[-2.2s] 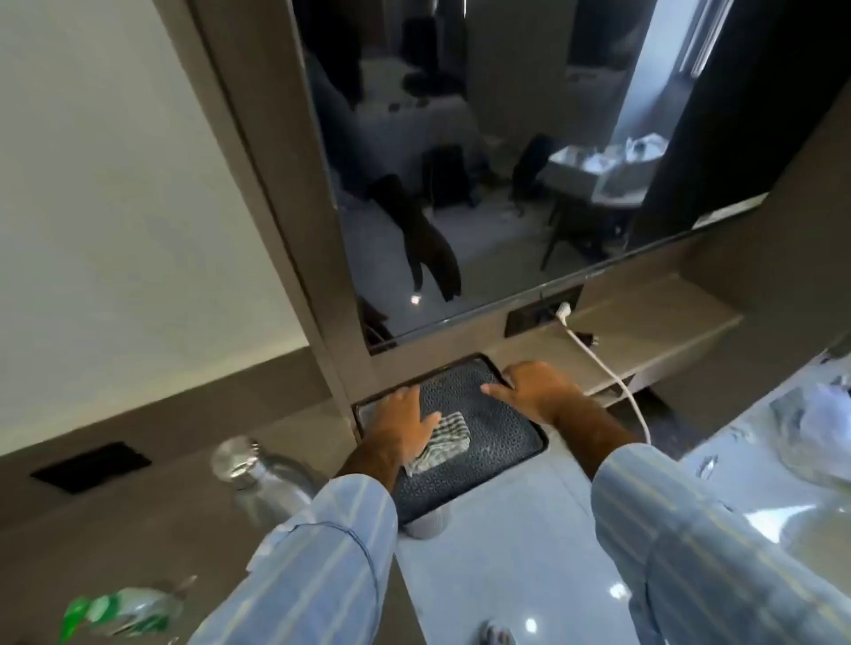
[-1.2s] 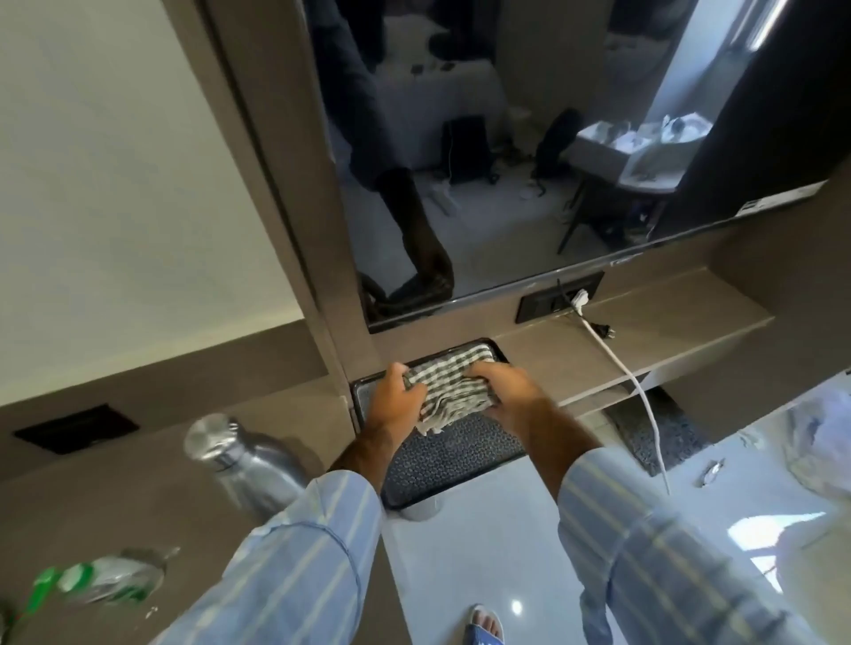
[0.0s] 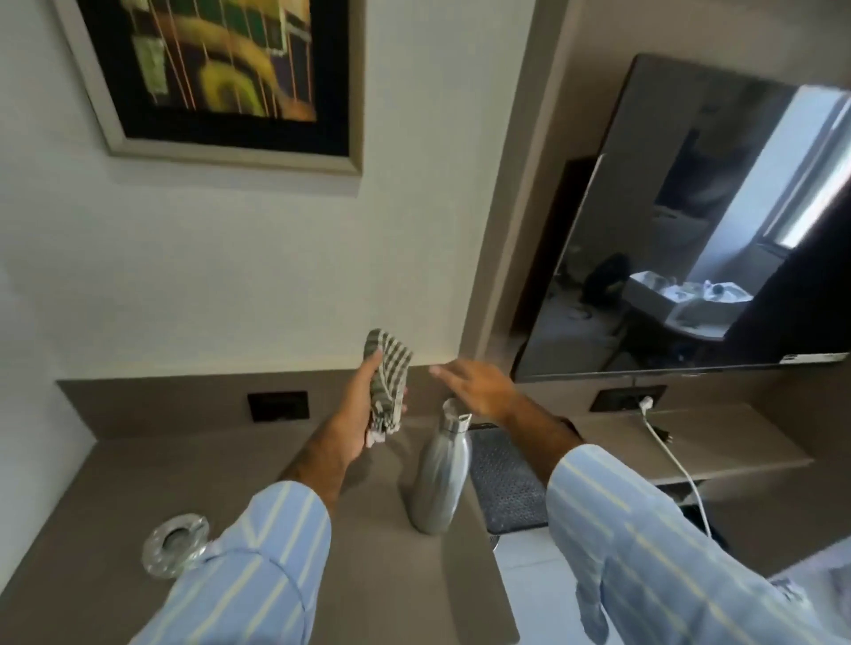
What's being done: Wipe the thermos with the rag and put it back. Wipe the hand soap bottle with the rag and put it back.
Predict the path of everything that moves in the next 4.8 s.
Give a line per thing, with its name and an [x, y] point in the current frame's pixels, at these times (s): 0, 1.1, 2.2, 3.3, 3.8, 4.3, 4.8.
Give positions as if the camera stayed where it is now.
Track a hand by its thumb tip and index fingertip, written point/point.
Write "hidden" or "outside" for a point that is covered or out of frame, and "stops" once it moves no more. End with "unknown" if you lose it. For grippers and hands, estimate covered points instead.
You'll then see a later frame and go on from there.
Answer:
checkered rag: [387, 383] [436, 415] [371, 413] [316, 479] [258, 492] [258, 449] [254, 430]
hand soap bottle with green pump: [305, 516] [305, 516] [305, 516] hidden [293, 498] [293, 492] [294, 457]
left hand: [386, 355]/[406, 371] [427, 425]/[435, 424] [365, 411]/[373, 405] [308, 492]/[309, 465] [257, 493]/[271, 478] [282, 441]/[278, 436] [277, 407]/[283, 407]
right hand: [432, 367]/[441, 378] [453, 394]/[432, 373] [441, 394]/[431, 385] [295, 536]/[306, 521] [278, 507]/[294, 481] [276, 499]/[279, 469] [306, 480]/[270, 478]

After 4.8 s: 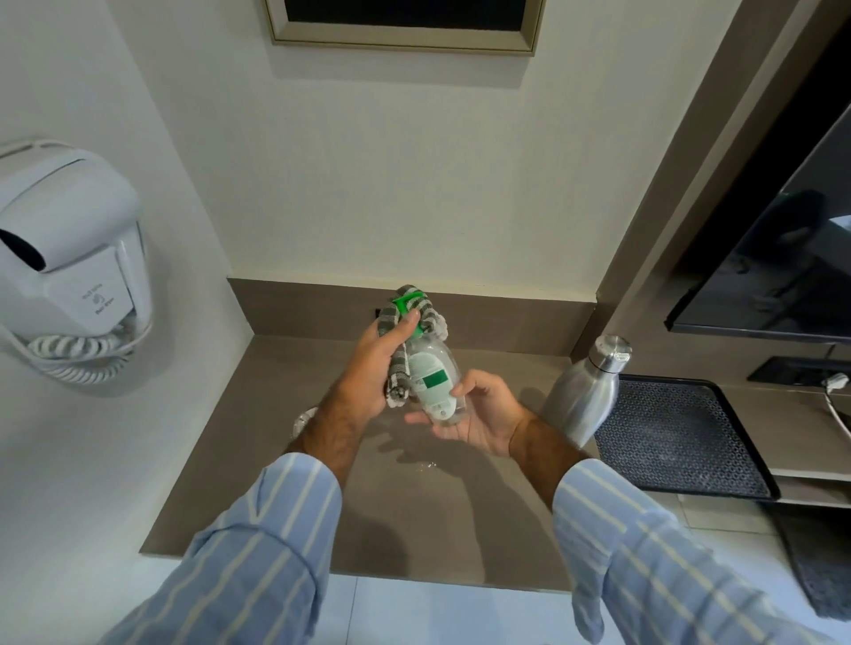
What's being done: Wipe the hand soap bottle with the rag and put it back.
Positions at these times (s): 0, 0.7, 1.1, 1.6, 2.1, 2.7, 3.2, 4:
checkered rag: [404, 339] [399, 313] [392, 311] [397, 309] [417, 351] [427, 397] [438, 559] [400, 431]
hand soap bottle with green pump: [431, 372] [425, 342] [416, 334] [418, 331] [474, 348] [478, 385] [465, 392] [454, 413]
left hand: [423, 320]/[426, 321] [418, 285]/[414, 292] [407, 284]/[406, 290] [421, 287]/[412, 290] [418, 339]/[423, 346] [434, 412]/[436, 395] [422, 590]/[448, 568] [388, 444]/[401, 428]
right hand: [445, 395]/[410, 388] [442, 338]/[418, 359] [429, 328]/[412, 341] [415, 361]/[416, 346] [463, 355]/[466, 345] [468, 401]/[475, 387] [455, 407]/[462, 390] [447, 435]/[452, 408]

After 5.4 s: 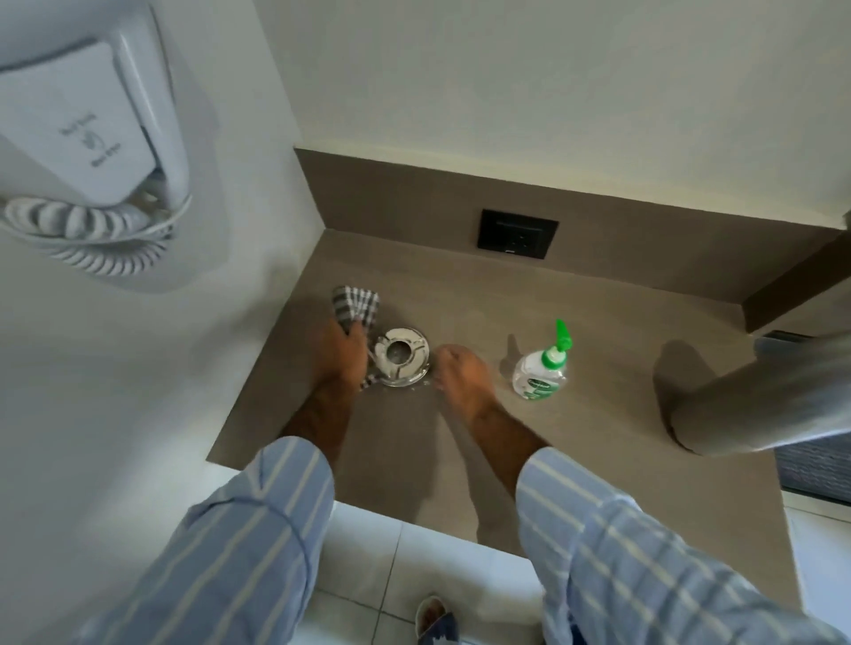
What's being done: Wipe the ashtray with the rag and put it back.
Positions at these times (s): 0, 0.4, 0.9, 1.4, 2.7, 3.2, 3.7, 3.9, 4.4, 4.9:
checkered rag: [355, 317] [375, 341] [390, 269] [368, 284] [322, 302] [430, 363] [380, 479] [356, 393] [375, 370] [366, 344]
round metal ashtray: [400, 356] [406, 355] [396, 314] [388, 299] [450, 252] [450, 263] [412, 326] [403, 341] [401, 349] hidden
left hand: [357, 319]/[348, 328] [374, 324]/[386, 337] [388, 272]/[396, 280] [379, 286]/[399, 290] [325, 316]/[314, 332] [420, 394]/[428, 371] [362, 444]/[375, 454] [347, 376]/[372, 368] [369, 351]/[377, 358] [353, 309]/[378, 309]
right hand: [436, 354]/[427, 367] [424, 323]/[394, 341] [404, 277]/[372, 286] [390, 264]/[377, 271] [471, 216]/[445, 234] [473, 224]/[442, 241] [424, 314]/[417, 320] [417, 335]/[414, 343] [407, 354]/[404, 367] [367, 296]/[367, 309]

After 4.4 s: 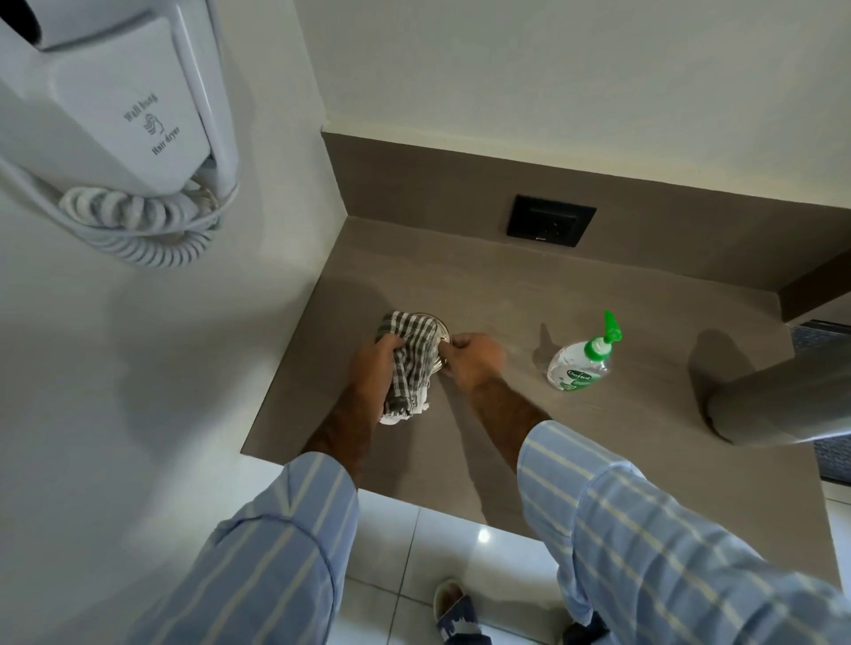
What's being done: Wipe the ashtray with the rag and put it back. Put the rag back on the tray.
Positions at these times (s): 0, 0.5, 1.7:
checkered rag: [410, 362] [414, 337] outside
left hand: [405, 343]/[411, 349] [400, 301]/[423, 301] outside
right hand: [439, 346]/[436, 359] [420, 288]/[415, 301] outside

